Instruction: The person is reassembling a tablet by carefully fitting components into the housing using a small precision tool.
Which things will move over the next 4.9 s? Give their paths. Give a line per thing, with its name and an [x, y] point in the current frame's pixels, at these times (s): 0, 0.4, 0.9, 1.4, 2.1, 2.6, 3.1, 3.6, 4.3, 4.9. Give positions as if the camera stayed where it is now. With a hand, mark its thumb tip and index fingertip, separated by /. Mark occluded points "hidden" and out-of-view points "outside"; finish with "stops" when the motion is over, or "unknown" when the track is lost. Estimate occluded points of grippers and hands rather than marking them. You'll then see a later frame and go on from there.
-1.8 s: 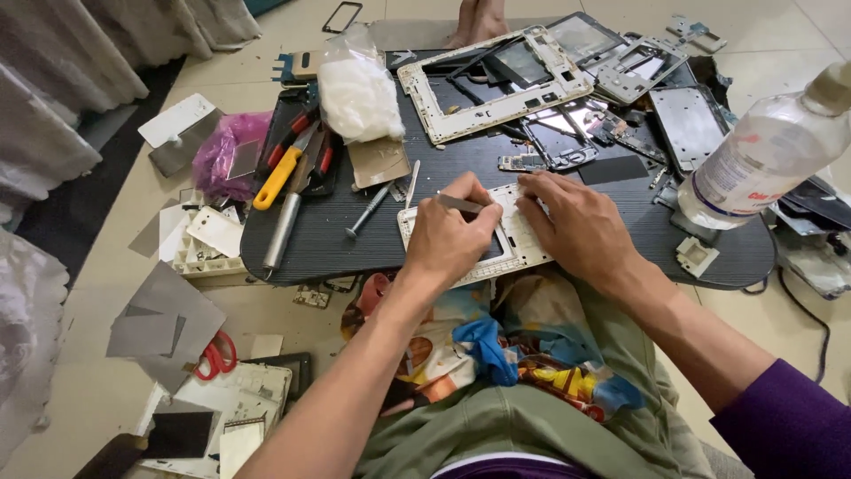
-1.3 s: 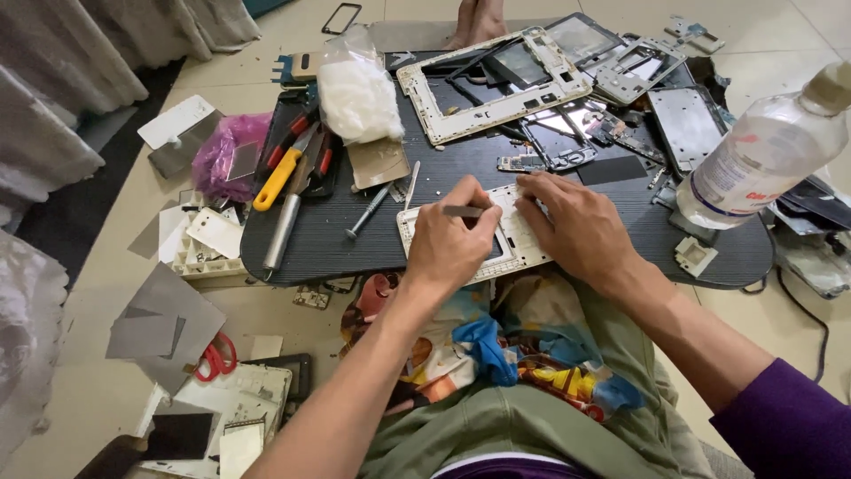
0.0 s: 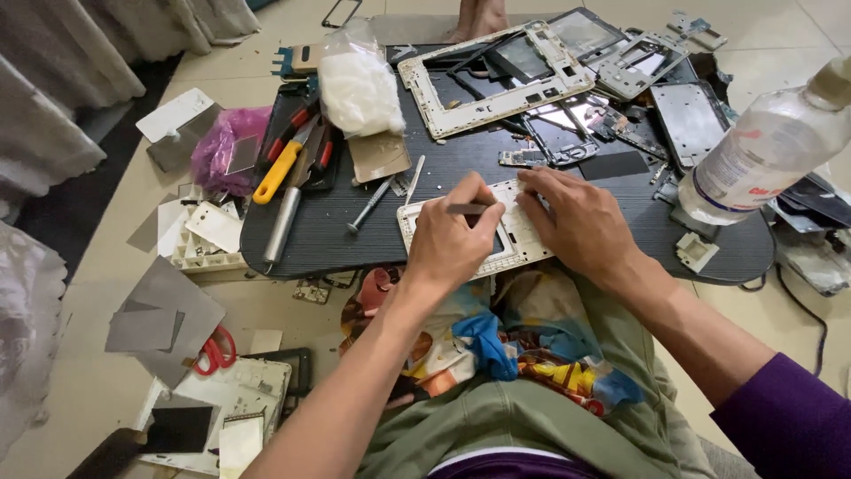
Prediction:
flat metal pry tool: [468, 209] [450, 194] [467, 200] [454, 190] [461, 190] [463, 199] [461, 200] [460, 201] [459, 201] [478, 206]
left hand: [502, 207]/[497, 212] [498, 191]/[480, 188] [518, 203]/[492, 197] [493, 188]/[475, 185] [497, 188]/[486, 187] [500, 206]/[490, 206] [496, 208]/[488, 210] [500, 212]/[490, 213] [495, 205]/[488, 208] [517, 208]/[506, 212]
right hand: [523, 193]/[525, 192] [516, 200]/[518, 196] [514, 210]/[520, 208] [501, 227]/[513, 186] [501, 232]/[513, 183] [500, 231]/[513, 183] [502, 230]/[511, 183] [530, 205]/[507, 184] stops

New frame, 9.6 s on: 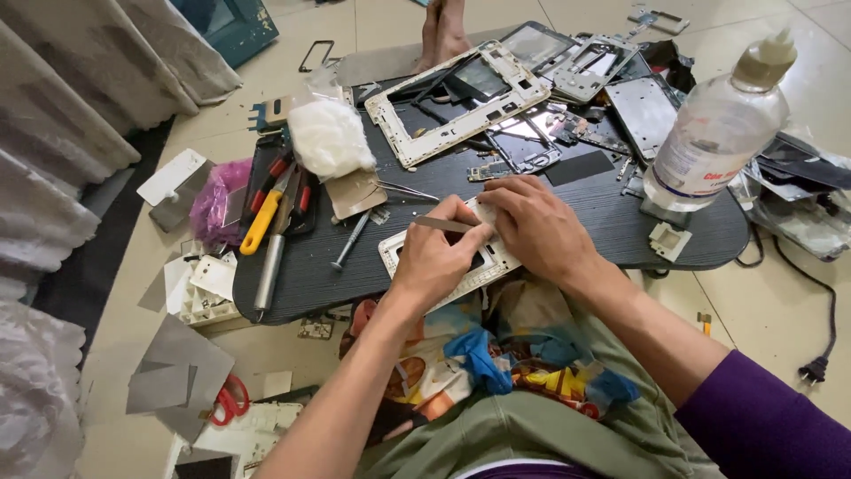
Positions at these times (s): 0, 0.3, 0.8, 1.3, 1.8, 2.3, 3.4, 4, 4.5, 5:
flat metal pry tool: [449, 225] [453, 225] [448, 223] [433, 197] [433, 202] [437, 201] [442, 218] stops
left hand: [490, 231]/[482, 232] [492, 228]/[487, 231] [486, 228]/[481, 229] [466, 195]/[459, 195] [466, 200]/[460, 202] [472, 201]/[467, 204] [482, 219]/[469, 224] [475, 216]/[469, 222] [475, 223]/[468, 223] [478, 224]/[468, 224]
right hand: [502, 211]/[481, 202] [503, 210]/[483, 203] [503, 215]/[487, 191] [486, 245]/[497, 207] [486, 246]/[498, 208] [485, 246]/[498, 206] [488, 215]/[482, 178] [483, 210]/[481, 192] stops

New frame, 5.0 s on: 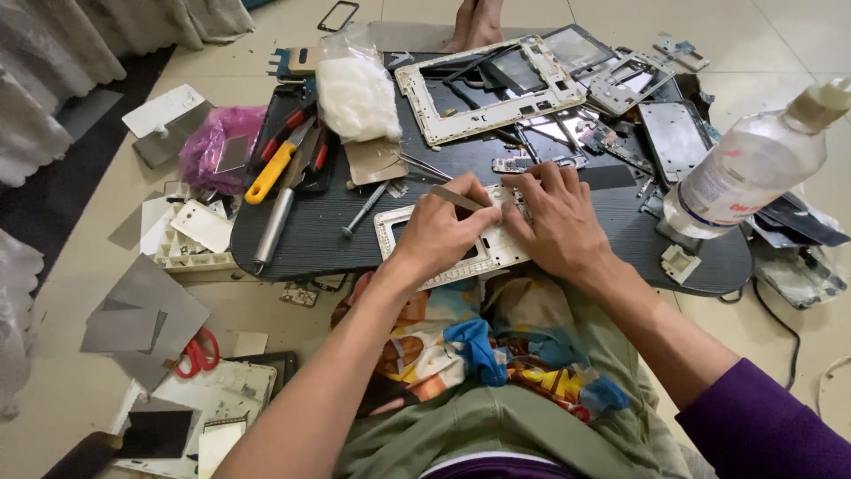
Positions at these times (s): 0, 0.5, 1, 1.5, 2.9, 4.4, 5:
flat metal pry tool: [461, 201] [458, 200] [457, 197] [453, 198] [467, 207] [456, 201] [471, 224]
right hand: [507, 204]/[503, 182] [504, 207]/[505, 183] [504, 205]/[503, 184] [510, 203]/[502, 184] [513, 202]/[504, 186] [492, 265]/[511, 183] [489, 256]/[513, 186]

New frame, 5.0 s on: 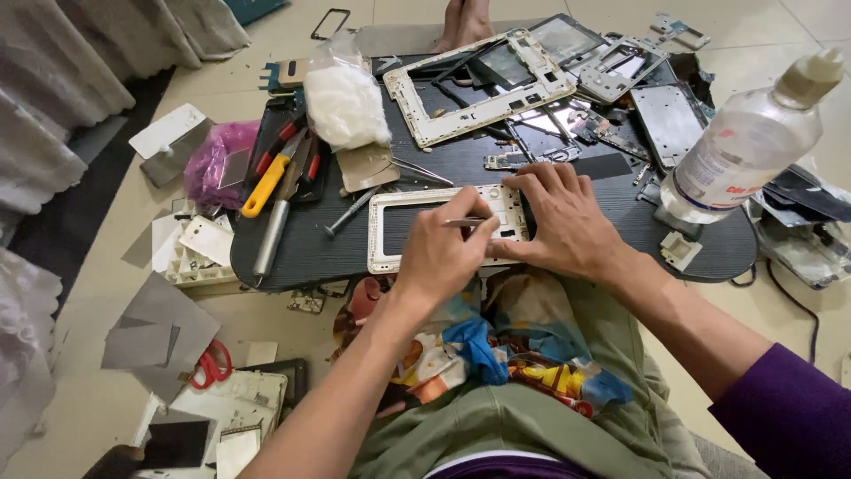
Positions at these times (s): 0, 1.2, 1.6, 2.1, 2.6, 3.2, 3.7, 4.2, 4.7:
flat metal pry tool: [464, 222] [458, 210] [450, 199] [472, 196] [479, 205] [479, 204] [485, 210] [489, 212] [476, 202]
left hand: [500, 220]/[492, 220] [496, 216]/[486, 217] [491, 207]/[480, 209] [512, 209]/[504, 207] [524, 240]/[506, 212] [527, 239]/[510, 218] [530, 221]/[516, 219] [525, 225]/[518, 221] [518, 223]/[504, 214]

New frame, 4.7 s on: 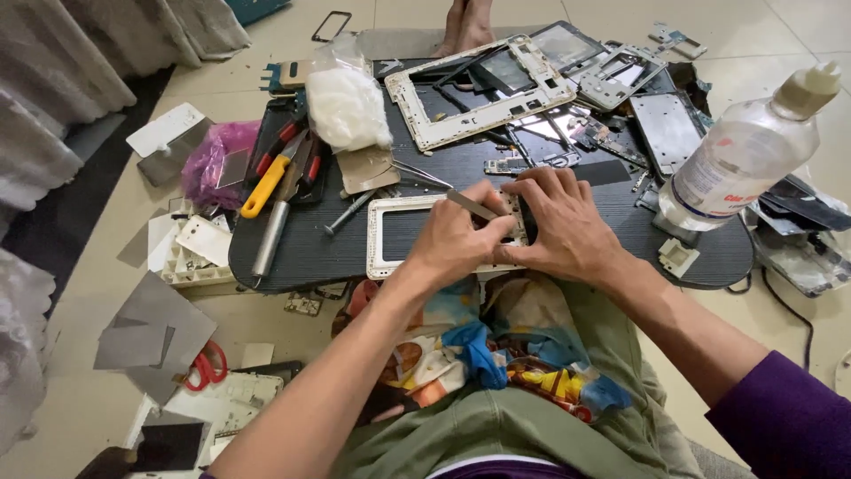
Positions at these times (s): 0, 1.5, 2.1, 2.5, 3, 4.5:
flat metal pry tool: [476, 206] [457, 193] [459, 193] [458, 195] [446, 190] [455, 178]
left hand: [518, 228]/[504, 219] [509, 206]/[492, 198] [508, 204]/[493, 201] [511, 205]/[495, 196] [494, 193]/[481, 192] [490, 182]/[487, 180]
right hand: [491, 254]/[505, 189] [513, 221]/[522, 219] [510, 219]/[517, 213] [512, 216]/[517, 208] [492, 238]/[514, 187] [488, 244]/[508, 193]

